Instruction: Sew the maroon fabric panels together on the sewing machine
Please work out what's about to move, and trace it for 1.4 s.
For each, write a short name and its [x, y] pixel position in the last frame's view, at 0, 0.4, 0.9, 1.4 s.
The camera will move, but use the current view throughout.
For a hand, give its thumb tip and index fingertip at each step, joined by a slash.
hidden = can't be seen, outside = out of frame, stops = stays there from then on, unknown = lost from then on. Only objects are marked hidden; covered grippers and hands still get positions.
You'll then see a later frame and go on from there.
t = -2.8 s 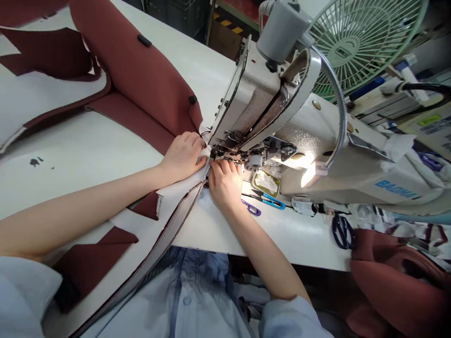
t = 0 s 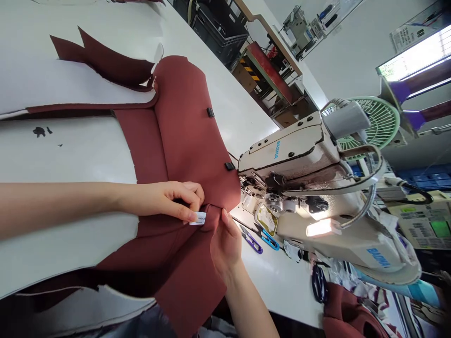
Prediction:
large maroon fabric cover with white backing and black clips: [173, 155] [173, 155] [173, 166] [174, 176]
left hand: [198, 220]/[182, 224] [199, 230]/[183, 232] [198, 230]/[189, 229] outside/[182, 282]
right hand: [220, 207]/[216, 208] [219, 207]/[213, 209] [205, 216]/[207, 210] [212, 222]/[205, 210]

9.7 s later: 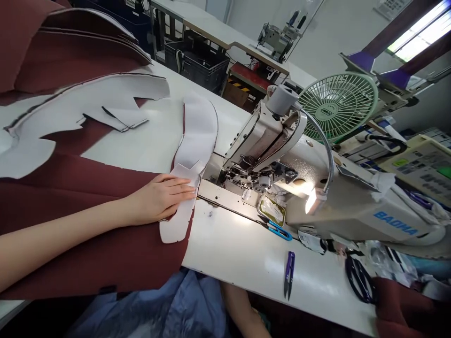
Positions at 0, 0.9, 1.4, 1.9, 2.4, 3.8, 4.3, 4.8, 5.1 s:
large maroon fabric cover with white backing and black clips: [92, 211] [138, 235] [105, 227] [104, 215] [146, 183] [161, 176] [161, 182] [160, 177] [162, 165]
purple thread snips: [290, 273] [290, 273] [305, 272] [311, 260] stops
left hand: [179, 200]/[197, 196] [179, 203]/[192, 198] [177, 200]/[193, 197] [181, 202]/[198, 199] [208, 185]/[220, 184] [212, 184]/[222, 185] [220, 188]/[220, 189] [219, 195]/[223, 193] [220, 188]/[223, 189]

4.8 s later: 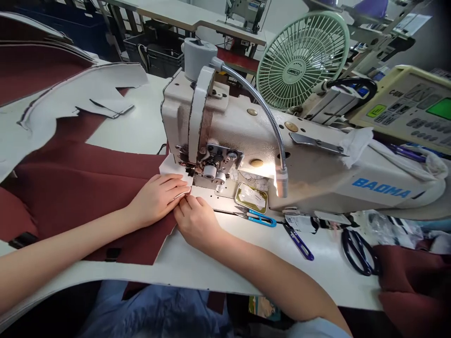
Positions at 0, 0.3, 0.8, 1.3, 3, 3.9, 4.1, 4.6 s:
large maroon fabric cover with white backing and black clips: [95, 188] [102, 174] [101, 168] [106, 163] [106, 155] [107, 153] [107, 153] [112, 153]
left hand: [181, 193]/[189, 189] [182, 185]/[190, 185] [175, 190]/[185, 193] [179, 181]/[188, 184] [181, 172]/[185, 177] [182, 175]/[183, 179] [185, 178]/[182, 183] [179, 182]/[180, 185]
right hand: [178, 214]/[179, 211] [177, 205]/[177, 201] [175, 214]/[175, 213] [174, 213]/[169, 204] [179, 207]/[173, 194] [176, 206]/[175, 189] [176, 205]/[176, 187] [171, 208]/[171, 189]

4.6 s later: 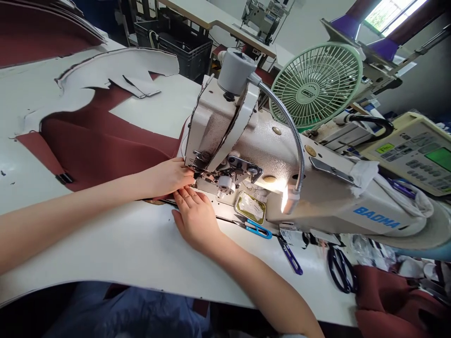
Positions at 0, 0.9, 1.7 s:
large maroon fabric cover with white backing and black clips: [116, 146] [112, 144] [112, 137]
left hand: [181, 184]/[182, 186] [184, 178]/[185, 182] [180, 171]/[185, 179]

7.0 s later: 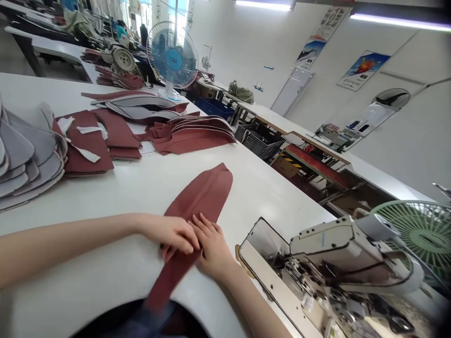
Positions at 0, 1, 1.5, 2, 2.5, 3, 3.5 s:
curved maroon panel with stitched seam: [196, 214] [235, 256] [238, 250] [239, 245] [241, 237] [255, 219] [267, 222]
grey-backed maroon fabric strip: hidden hidden hidden [87, 149] [160, 189] [226, 225] [240, 231]
left hand: [191, 239]/[192, 246] [243, 210]/[246, 193] [236, 194]/[242, 185] [97, 173]/[98, 162] unknown
right hand: [199, 252]/[189, 222] outside/[220, 307] outside/[228, 303] [243, 331]/[230, 296] [245, 317]/[231, 284] [259, 309]/[247, 283] [259, 309]/[252, 288]

